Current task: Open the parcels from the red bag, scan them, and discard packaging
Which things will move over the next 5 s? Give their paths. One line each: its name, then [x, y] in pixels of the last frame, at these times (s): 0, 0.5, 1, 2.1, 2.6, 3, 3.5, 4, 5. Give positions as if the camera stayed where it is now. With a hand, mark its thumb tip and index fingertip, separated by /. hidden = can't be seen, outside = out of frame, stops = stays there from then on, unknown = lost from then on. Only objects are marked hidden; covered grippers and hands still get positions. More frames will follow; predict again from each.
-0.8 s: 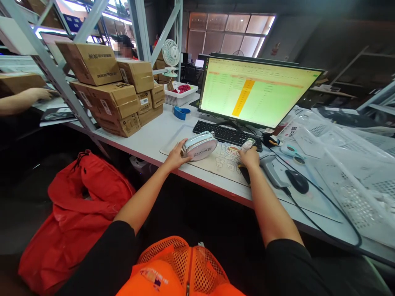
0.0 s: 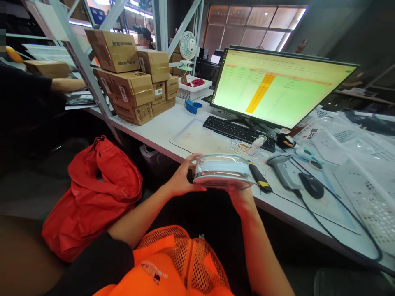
clear zip pouch with light blue trim: [222, 171] [212, 176] [206, 172] [241, 184] [215, 150] [213, 148] [213, 146] [206, 138] [202, 141]
beige adhesive bra: [222, 174] [212, 174] [207, 172] [241, 177] [214, 149] [213, 150] [216, 143] [273, 121] [254, 182]
white printed product tag: hidden hidden hidden hidden hidden hidden hidden [242, 135] [213, 187]
left hand: [207, 190]/[200, 154] [199, 184]/[215, 171] [194, 182]/[213, 170] [217, 182]/[218, 163] [203, 161]/[210, 141] [211, 142]/[207, 134] [207, 134]/[205, 133] [204, 136]/[198, 124] [218, 180]/[218, 168]
right hand: [226, 181]/[225, 168] [219, 189]/[224, 191] [212, 187]/[215, 193] unknown

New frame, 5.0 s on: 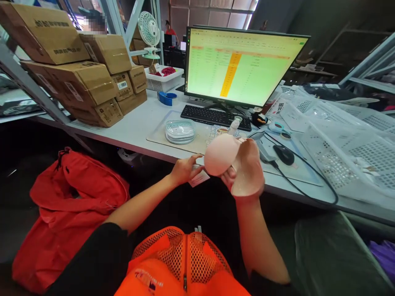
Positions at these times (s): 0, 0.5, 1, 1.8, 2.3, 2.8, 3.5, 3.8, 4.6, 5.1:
beige adhesive bra: [235, 163] [199, 199] [202, 192] [187, 172] [194, 175] [194, 176] [195, 176] [210, 199] [205, 163] [214, 127]
white printed product tag: [199, 176] [191, 183] [180, 193] [194, 192] [194, 191] [193, 204] [197, 202] [188, 201] [198, 184] [211, 136]
right hand: [252, 151]/[226, 148] [223, 204]/[199, 219] unknown

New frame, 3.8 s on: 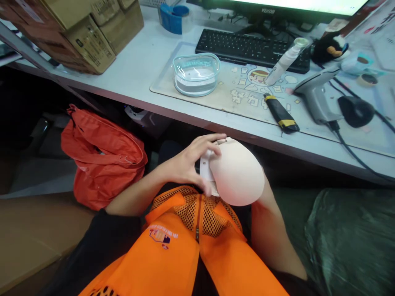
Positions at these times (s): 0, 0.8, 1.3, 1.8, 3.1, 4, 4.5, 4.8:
clear zip pouch with light blue trim: [196, 74] [196, 74] [201, 74] [211, 73] [205, 80] [207, 213] [198, 198] [202, 192]
beige adhesive bra: [236, 171] [233, 124] [251, 65] hidden [204, 79] [207, 211] [198, 197] [202, 186]
white printed product tag: [207, 170] [219, 150] [242, 82] hidden hidden hidden hidden hidden
left hand: [220, 180]/[218, 148] [215, 112]/[212, 110] [202, 86]/[194, 61] [212, 92]/[205, 66] [185, 61]/[180, 58] [203, 191]/[212, 166] [193, 178]/[196, 171] [194, 185]/[197, 169]
right hand: [231, 171]/[231, 151] [245, 126]/[256, 115] [266, 48]/[270, 49] unknown

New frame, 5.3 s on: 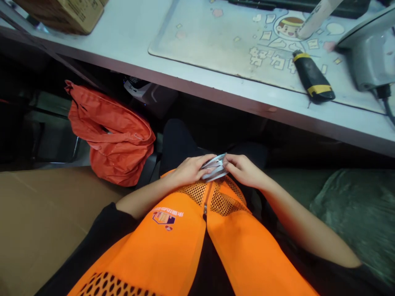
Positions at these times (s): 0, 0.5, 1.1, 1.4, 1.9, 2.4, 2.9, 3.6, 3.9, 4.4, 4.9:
clear zip pouch with light blue trim: [214, 168] [225, 165] [207, 183] [201, 195] [201, 186] [207, 183] [200, 189] [191, 179] [211, 133] [261, 43] [261, 43]
beige adhesive bra: hidden hidden [202, 180] [196, 192] [198, 184] [205, 184] [197, 189] [189, 178] [209, 132] [263, 39] [263, 39]
left hand: [211, 170]/[217, 157] [223, 166]/[223, 155] [223, 166]/[235, 159] [214, 176]/[215, 183] [217, 166]/[207, 176] [214, 164]/[216, 157] [201, 164]/[199, 165] [187, 163]/[188, 158] [206, 116]/[207, 92] outside [251, 3]/outside
right hand: [225, 163]/[228, 169] [238, 156]/[242, 161] [229, 162]/[236, 169] [227, 177]/[231, 185] [225, 183]/[230, 190] [216, 156]/[218, 161] [226, 171]/[229, 179] [210, 199]/[211, 202] outside outside outside

